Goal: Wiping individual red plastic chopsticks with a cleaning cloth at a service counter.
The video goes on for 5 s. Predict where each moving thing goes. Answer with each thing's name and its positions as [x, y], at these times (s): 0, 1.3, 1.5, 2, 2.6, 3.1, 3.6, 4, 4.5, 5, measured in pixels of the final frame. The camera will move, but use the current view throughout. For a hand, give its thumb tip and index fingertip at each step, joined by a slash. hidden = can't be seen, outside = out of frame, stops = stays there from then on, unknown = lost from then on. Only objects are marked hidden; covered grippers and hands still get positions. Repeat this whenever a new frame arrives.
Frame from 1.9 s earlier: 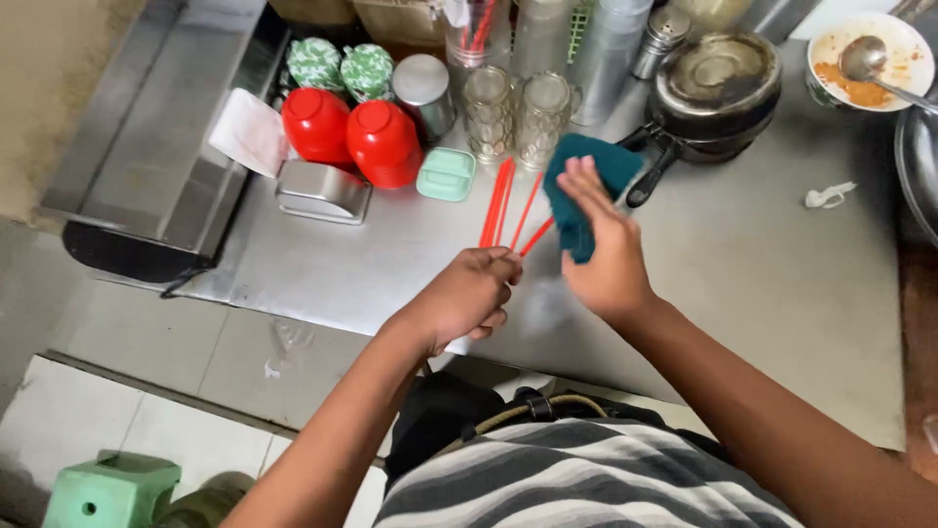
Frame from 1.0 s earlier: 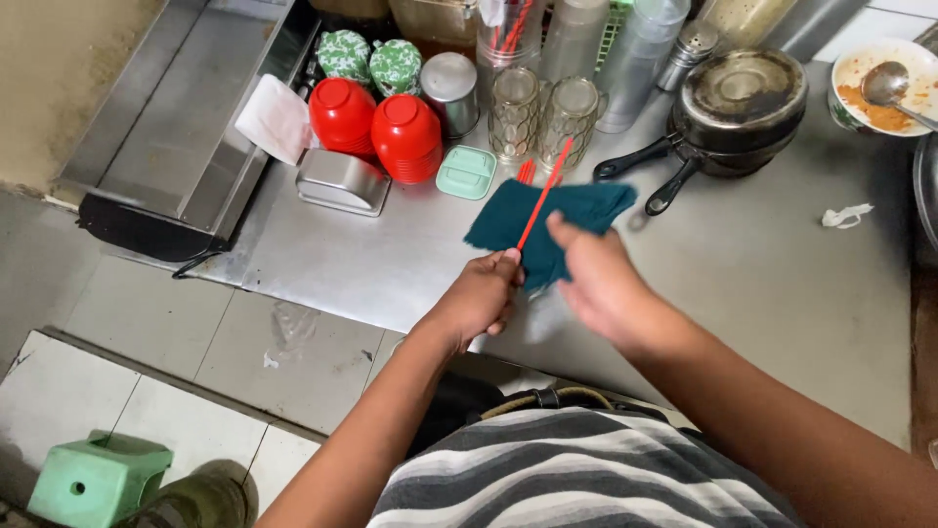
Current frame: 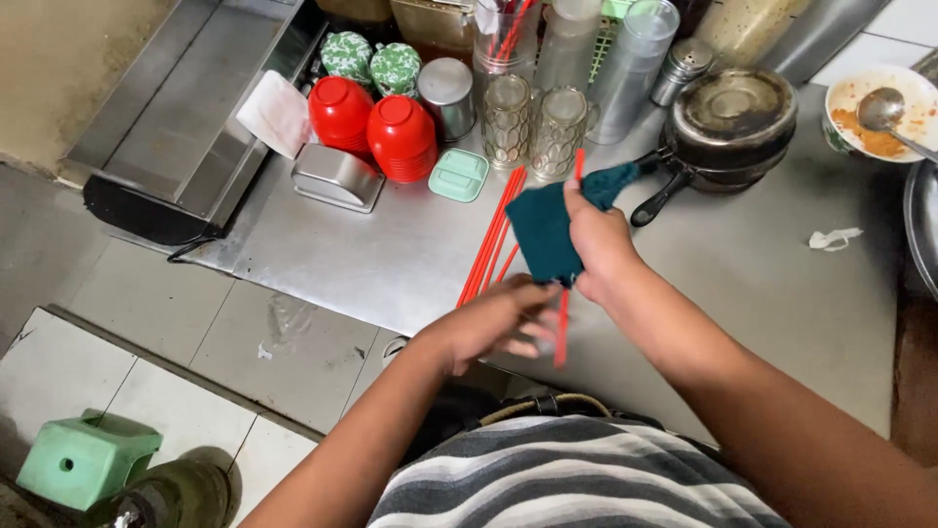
dark teal cleaning cloth: [554, 223] [611, 282] [634, 200] [550, 224] [584, 190] [534, 214] [534, 271] [516, 291] [603, 268] [549, 259]
red plastic chopstick: [570, 258] [490, 280] [426, 234] [536, 250] [544, 256] [563, 206] [552, 264] [533, 258] [364, 190] [470, 241]
left hand: [545, 286]/[553, 296] [435, 277]/[432, 294] [403, 279]/[410, 296] [505, 278]/[511, 302] [523, 281]/[512, 301] [535, 293]/[545, 306] [505, 210]/[521, 214] [485, 223]/[498, 224] [294, 153]/[305, 160] [439, 179]/[441, 184]
right hand: [571, 180]/[552, 202] [575, 274]/[587, 254] [631, 196]/[652, 178] [547, 277]/[526, 223] [562, 243]/[566, 184] [556, 187]/[545, 197] [531, 185]/[506, 233] [513, 220]/[512, 245] [580, 266]/[602, 245] [518, 252]/[521, 244]

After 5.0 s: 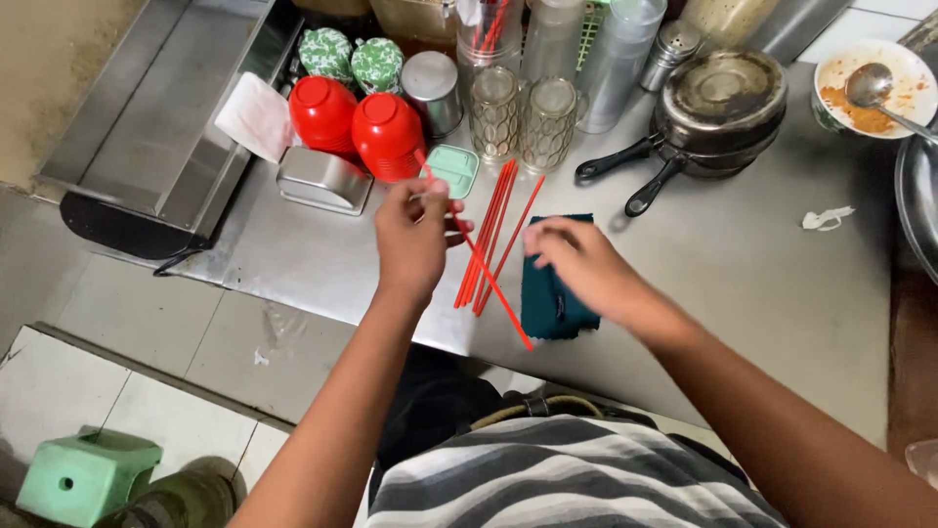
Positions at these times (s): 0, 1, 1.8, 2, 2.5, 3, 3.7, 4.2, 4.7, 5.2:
dark teal cleaning cloth: [557, 286] [557, 286] [557, 286] [557, 286] [557, 286] [593, 249] [538, 233] [548, 209] [556, 219] [574, 192]
red plastic chopstick: [473, 249] outside hidden hidden hidden hidden hidden hidden hidden hidden
red plastic chopstick: hidden hidden [492, 227] [482, 227] [465, 259] [498, 246] [528, 233] [568, 203] [572, 235] [560, 248]
left hand: [437, 188]/[439, 192] [471, 164]/[465, 162] [478, 274]/[467, 270] [465, 273]/[458, 276] [457, 300]/[472, 311] [494, 277]/[504, 291] [538, 259]/[549, 266] [549, 258]/[551, 269] [558, 272]/[568, 293] [549, 267]/[555, 296]
right hand: [524, 258]/[525, 247] outside [491, 277]/[493, 290] [481, 262]/[483, 274] [509, 301]/[560, 232] [602, 248]/[617, 212] [559, 265]/[540, 205] [550, 202]/[583, 190] [569, 210]/[554, 222] [582, 178]/[553, 175]

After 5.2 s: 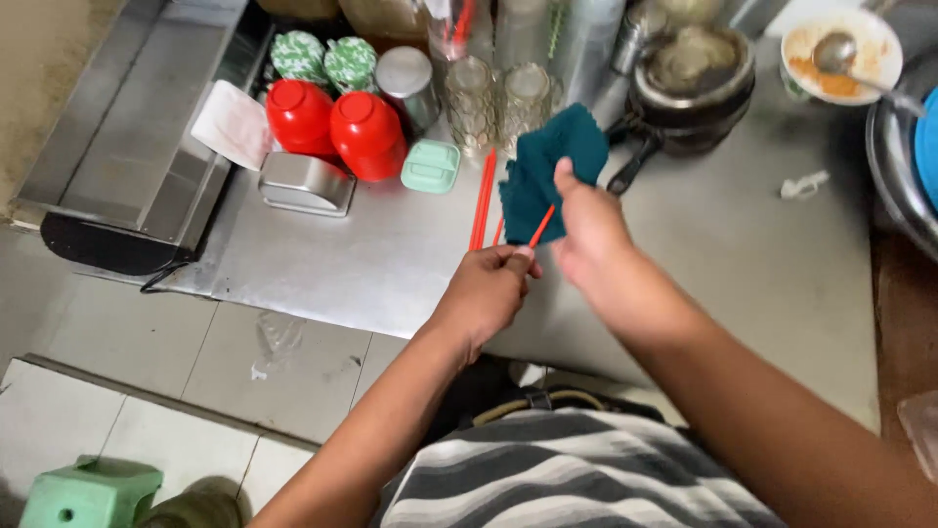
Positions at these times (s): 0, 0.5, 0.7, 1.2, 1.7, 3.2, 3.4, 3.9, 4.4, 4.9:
dark teal cleaning cloth: [548, 173] [480, 199] [509, 167] [397, 196] [410, 184] [376, 191] [351, 210] [366, 229] [357, 212] [344, 292]
red plastic chopstick: [539, 232] [511, 210] [506, 230] [436, 200] [434, 222] [394, 234] [378, 239] [365, 242] [375, 237] [346, 288]
left hand: [530, 249]/[537, 278] [482, 244]/[493, 275] [470, 267]/[473, 296] [410, 238]/[416, 270] [406, 244]/[412, 280] [356, 266]/[358, 273] [342, 265]/[338, 279] [324, 265]/[320, 271] [336, 279]/[337, 271] [278, 257]/[250, 234]
right hand: [557, 161]/[529, 160] [497, 182]/[484, 185] [531, 146]/[511, 147] [424, 193]/[423, 199] [430, 170]/[420, 181] [387, 188]/[396, 183] [369, 234]/[385, 217] [390, 240]/[396, 233] [377, 192]/[377, 194] [330, 294]/[348, 295]

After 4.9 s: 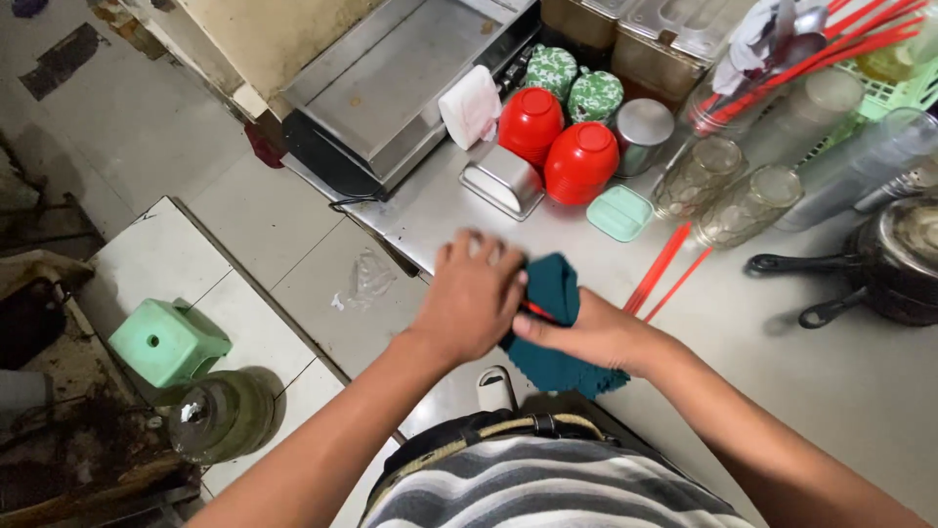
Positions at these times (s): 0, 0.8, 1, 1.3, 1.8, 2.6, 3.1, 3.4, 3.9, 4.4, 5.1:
dark teal cleaning cloth: [554, 320] [617, 362] [648, 385] [651, 398] [689, 398] [699, 323] [653, 275] [686, 269] [762, 241] [658, 246] [653, 266]
red plastic chopstick: [545, 314] [674, 380] [682, 390] [684, 409] [715, 389] [659, 319] [671, 273] [685, 282] [645, 233] [627, 276] [634, 290]
left hand: [522, 265]/[511, 235] [589, 361]/[580, 360] [609, 385]/[582, 399] [631, 405]/[607, 391] [648, 388]/[644, 387] [624, 317]/[601, 349] [632, 289]/[615, 313] [638, 317]/[618, 322] [637, 239]/[607, 256] [624, 276]/[627, 295] [634, 301]/[628, 318]
right hand: [527, 311]/[525, 316] [642, 393]/[644, 365] [682, 416]/[671, 383] [676, 428]/[670, 412] [729, 438]/[719, 392] [692, 371]/[720, 303] [694, 276]/[664, 256] [730, 251]/[686, 249] [775, 235]/[761, 238] [636, 262]/[649, 283] [636, 264]/[622, 276]

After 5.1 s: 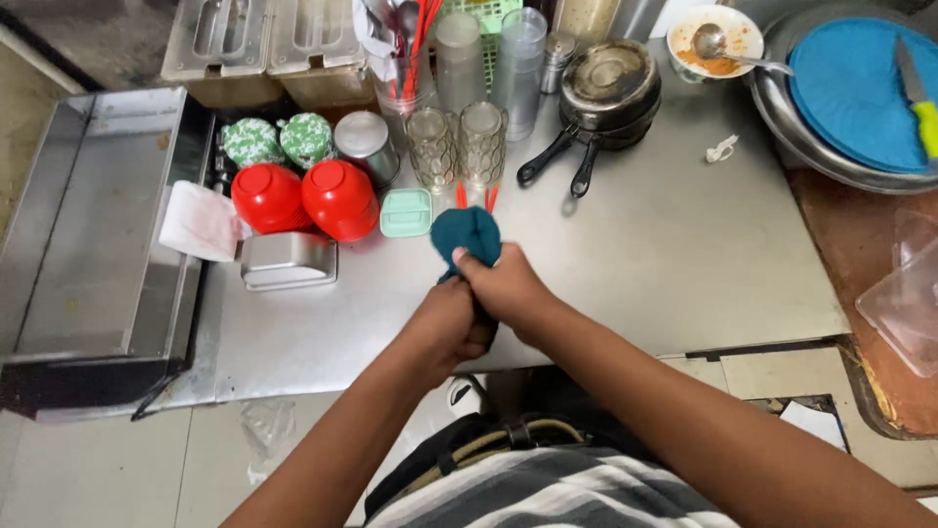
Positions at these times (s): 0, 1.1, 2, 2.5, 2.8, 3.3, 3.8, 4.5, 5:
dark teal cleaning cloth: [466, 242] [467, 257] [496, 264] [546, 197] [544, 192] [538, 205] [528, 221] [523, 242] [540, 214]
red plastic chopstick: [469, 271] [475, 271] [507, 271] [546, 240] [546, 233] [539, 242] [535, 246] [524, 269] [542, 256]
left hand: [476, 279]/[482, 296] [477, 295]/[490, 303] [499, 281]/[504, 293] [543, 269]/[542, 283] [546, 250]/[543, 271] [544, 263]/[550, 290] [535, 255]/[550, 283] [523, 280]/[530, 299] [547, 281]/[558, 304]
right hand: [453, 252]/[453, 266] [462, 274]/[456, 270] [493, 264]/[479, 253] [531, 199]/[524, 190] [527, 202]/[521, 194] [539, 200]/[537, 183] [519, 232]/[512, 213] [514, 254]/[505, 237] [532, 216]/[524, 196]

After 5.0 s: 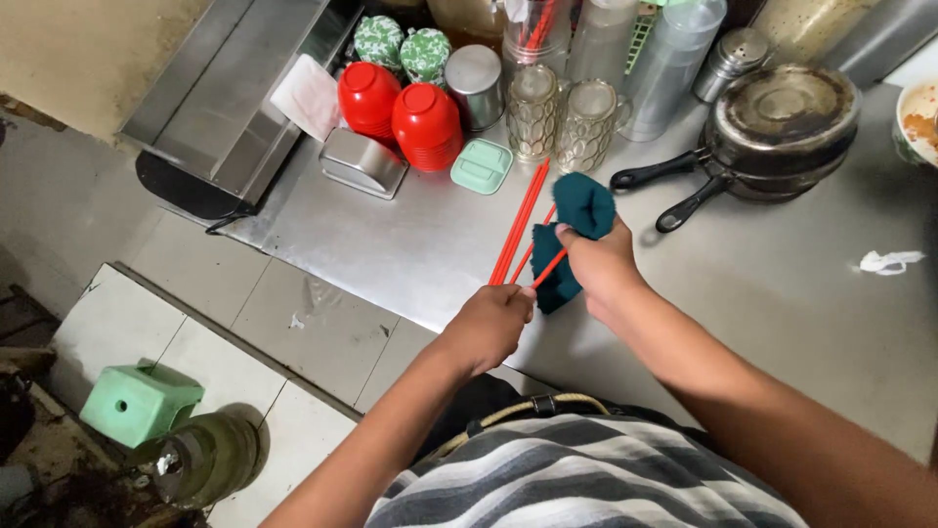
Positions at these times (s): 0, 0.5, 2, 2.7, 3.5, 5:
dark teal cleaning cloth: [573, 227] [554, 234] [542, 207] [543, 204] [480, 243] [399, 299]
red plastic chopstick: [547, 270] [583, 280] [518, 248] [521, 245] [491, 236] [411, 260]
left hand: [532, 297]/[531, 324] [528, 273]/[513, 285] [497, 273]/[504, 288] [505, 276]/[511, 300] [476, 272]/[480, 286] [391, 312]/[397, 346]
right hand: [561, 225]/[569, 201] [560, 233]/[550, 225] [531, 201]/[522, 216] [539, 197]/[537, 192] [489, 261]/[479, 236] [439, 315]/[398, 250]

